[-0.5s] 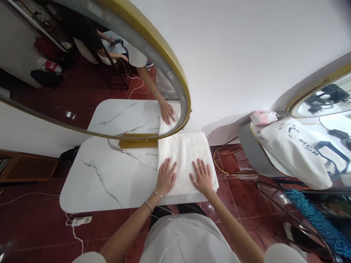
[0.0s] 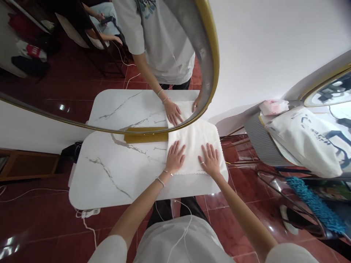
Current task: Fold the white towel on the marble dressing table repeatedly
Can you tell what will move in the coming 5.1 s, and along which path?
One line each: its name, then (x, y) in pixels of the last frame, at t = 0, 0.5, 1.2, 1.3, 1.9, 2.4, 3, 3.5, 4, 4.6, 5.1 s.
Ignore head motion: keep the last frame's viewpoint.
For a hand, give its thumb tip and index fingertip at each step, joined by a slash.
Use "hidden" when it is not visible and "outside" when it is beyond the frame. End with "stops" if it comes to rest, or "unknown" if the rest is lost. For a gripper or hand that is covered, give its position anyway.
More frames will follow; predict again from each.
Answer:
white towel: (194, 148) (180, 163) (132, 165) (131, 166) (149, 166) (126, 166) (109, 158) (114, 172) (144, 172) (173, 176) (156, 179)
left hand: (184, 156)/(186, 146) (166, 174)/(170, 163) (120, 176)/(122, 165) (118, 171)/(119, 161) (144, 161)/(141, 149) (117, 160)/(116, 150) (102, 150)/(100, 141) (109, 177)/(103, 165) (138, 173)/(134, 161) (166, 173)/(164, 160) (139, 164)/(142, 160)
right hand: (200, 157)/(203, 146) (184, 171)/(188, 164) (133, 164)/(135, 151) (131, 164)/(133, 152) (152, 166)/(156, 153) (130, 161)/(134, 149) (111, 158)/(111, 146) (117, 171)/(115, 159) (148, 171)/(146, 159) (175, 172)/(175, 161) (162, 166)/(160, 165)

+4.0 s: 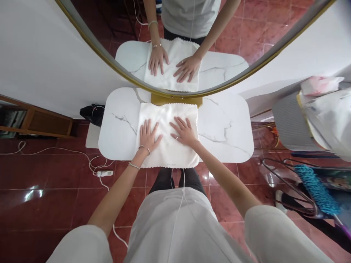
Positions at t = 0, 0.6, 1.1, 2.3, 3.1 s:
white towel: (168, 135) (196, 142) (180, 142) outside hidden
left hand: (162, 135)/(158, 123) (189, 138)/(189, 126) (166, 125)/(168, 122) unknown
right hand: (171, 134)/(170, 123) (198, 139)/(200, 128) (187, 131)/(185, 130) outside unknown

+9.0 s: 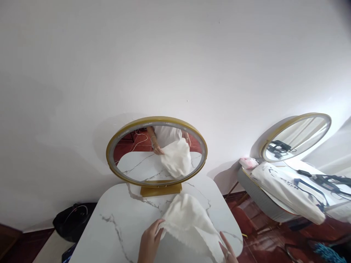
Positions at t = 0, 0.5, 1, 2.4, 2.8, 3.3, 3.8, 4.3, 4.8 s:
white towel: (190, 221) (178, 224) (198, 237) (177, 244) (175, 242) (197, 209) (218, 240) (207, 228) (204, 224)
left hand: (163, 227)/(165, 223) (145, 224)/(145, 220) (154, 227)/(151, 220) (150, 228)/(149, 226) (147, 218)/(147, 216) (160, 206)/(155, 208) (175, 218)/(167, 223) (181, 192)/(183, 192) (193, 203)/(190, 191)

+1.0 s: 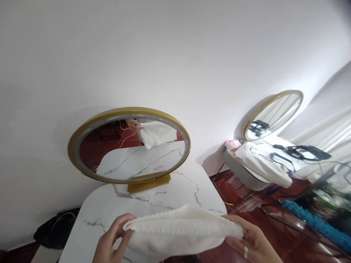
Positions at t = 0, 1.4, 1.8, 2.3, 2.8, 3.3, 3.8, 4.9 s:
white towel: (181, 230) (164, 237) (161, 236) (179, 203) (200, 229) (195, 212) (193, 208) (191, 200)
left hand: (134, 230)/(132, 223) (132, 231)/(133, 227) (128, 221)/(130, 217) (139, 208)/(136, 209) (158, 215)/(150, 221) (169, 184)/(171, 183) (182, 192)/(178, 181) (182, 186)/(182, 177)
right hand: (229, 240)/(222, 225) (201, 249)/(196, 245) (197, 227)/(197, 226) (223, 199)/(222, 200) (247, 206)/(245, 205) (208, 172)/(204, 171) (194, 185)/(194, 176) (189, 180)/(190, 172)

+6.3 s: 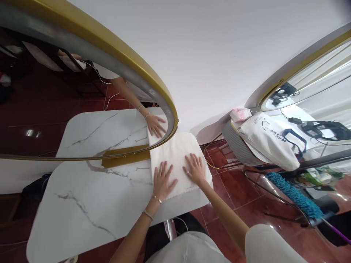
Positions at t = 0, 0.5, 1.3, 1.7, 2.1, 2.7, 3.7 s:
white towel: (178, 165) (179, 187) (137, 197) (125, 203) (144, 200) (91, 221) (91, 187)
left hand: (175, 179)/(173, 166) (168, 184)/(169, 173) (122, 181)/(114, 171) (119, 201)/(113, 188) (139, 210)/(134, 193) (86, 218)/(81, 205) (81, 173)/(79, 166)
right hand: (185, 167)/(186, 157) (183, 188)/(185, 175) (130, 186)/(129, 172) (124, 188)/(124, 176) (143, 185)/(146, 172) (96, 199)/(96, 184) (93, 167)/(98, 156)

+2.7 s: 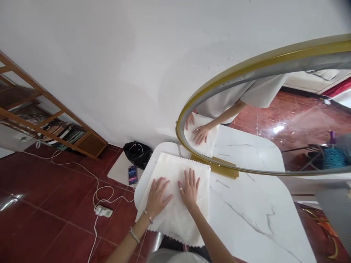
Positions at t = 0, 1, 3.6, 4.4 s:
white towel: (175, 197) (174, 168) (248, 232) (282, 122)
left hand: (172, 192)/(171, 178) (172, 153)/(171, 147) (240, 223)/(241, 210) (329, 50)/outside
right hand: (180, 181)/(186, 170) (179, 153)/(183, 146) (221, 193)/(227, 187) outside

